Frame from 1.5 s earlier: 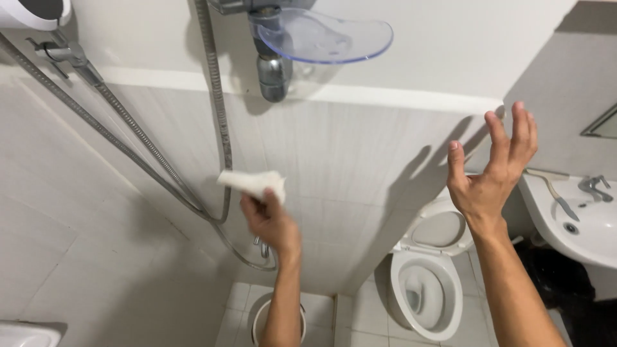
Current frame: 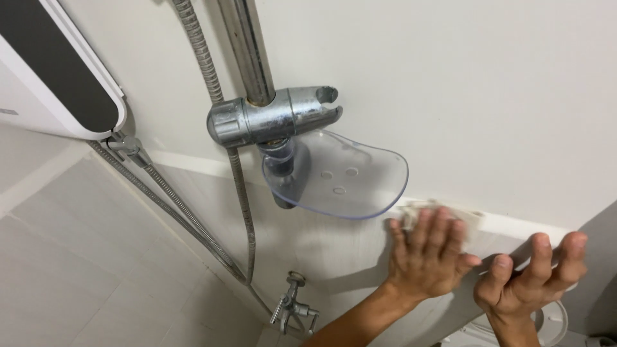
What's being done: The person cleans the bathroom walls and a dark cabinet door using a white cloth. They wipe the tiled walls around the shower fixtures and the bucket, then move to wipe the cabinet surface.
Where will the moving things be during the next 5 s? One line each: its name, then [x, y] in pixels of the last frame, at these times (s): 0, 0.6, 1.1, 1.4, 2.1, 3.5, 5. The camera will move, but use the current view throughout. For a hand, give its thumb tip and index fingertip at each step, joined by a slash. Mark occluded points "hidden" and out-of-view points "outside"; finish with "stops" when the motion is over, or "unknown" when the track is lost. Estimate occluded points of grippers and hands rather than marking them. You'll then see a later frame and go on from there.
white cloth: [439, 222] [340, 230] [333, 226] [341, 226] [298, 226] [490, 250] [346, 214]
left hand: [480, 266]/[459, 225] [376, 254]/[345, 225] [371, 244]/[332, 220] [387, 246]/[345, 220] [335, 243]/[294, 219] [520, 280]/[544, 256] [386, 233]/[339, 205]
right hand: [506, 262]/[548, 237] [524, 227]/[532, 219] [398, 199]/[409, 153] [394, 205]/[409, 152] [527, 232]/[553, 213] [535, 287]/[545, 239] [542, 283]/[559, 252]

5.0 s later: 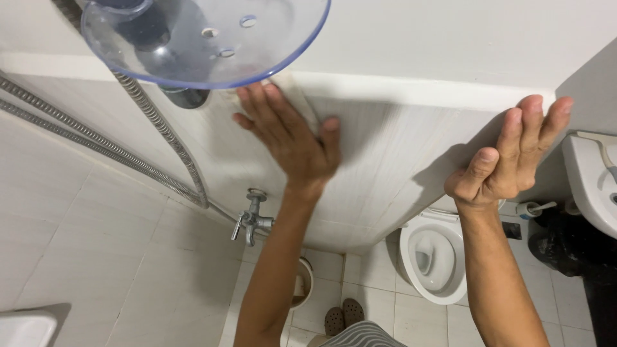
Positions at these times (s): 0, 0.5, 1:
white cloth: [280, 104] [285, 120] [131, 116]
left hand: [331, 122]/[268, 92] [333, 147]/[285, 114] [161, 116]/[98, 111]
right hand: [493, 152]/[517, 113] [487, 155]/[526, 124] [493, 158]/[494, 133]

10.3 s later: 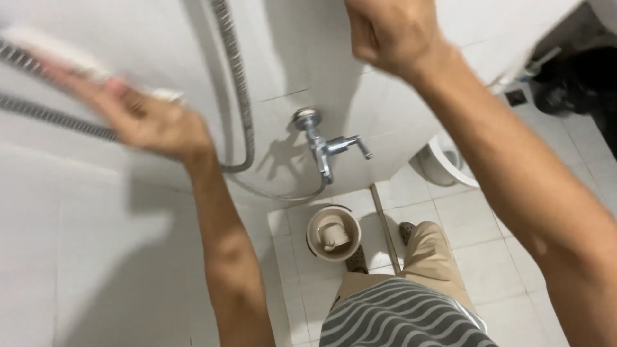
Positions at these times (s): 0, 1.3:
white cloth: [82, 66] outside
left hand: [113, 87]/[42, 73] outside

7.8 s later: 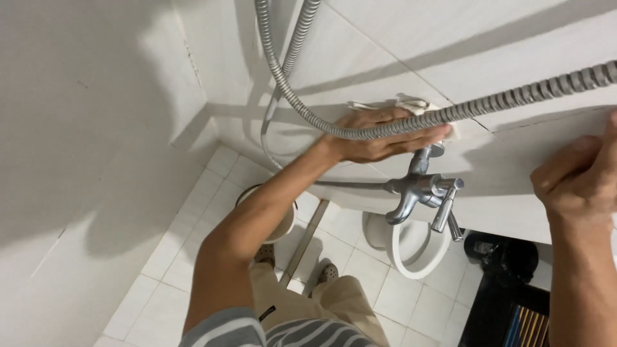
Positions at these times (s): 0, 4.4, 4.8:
white cloth: [410, 116] [316, 118] [310, 134]
left hand: [411, 112]/[448, 139] [334, 130]/[320, 117] [316, 136]/[311, 128]

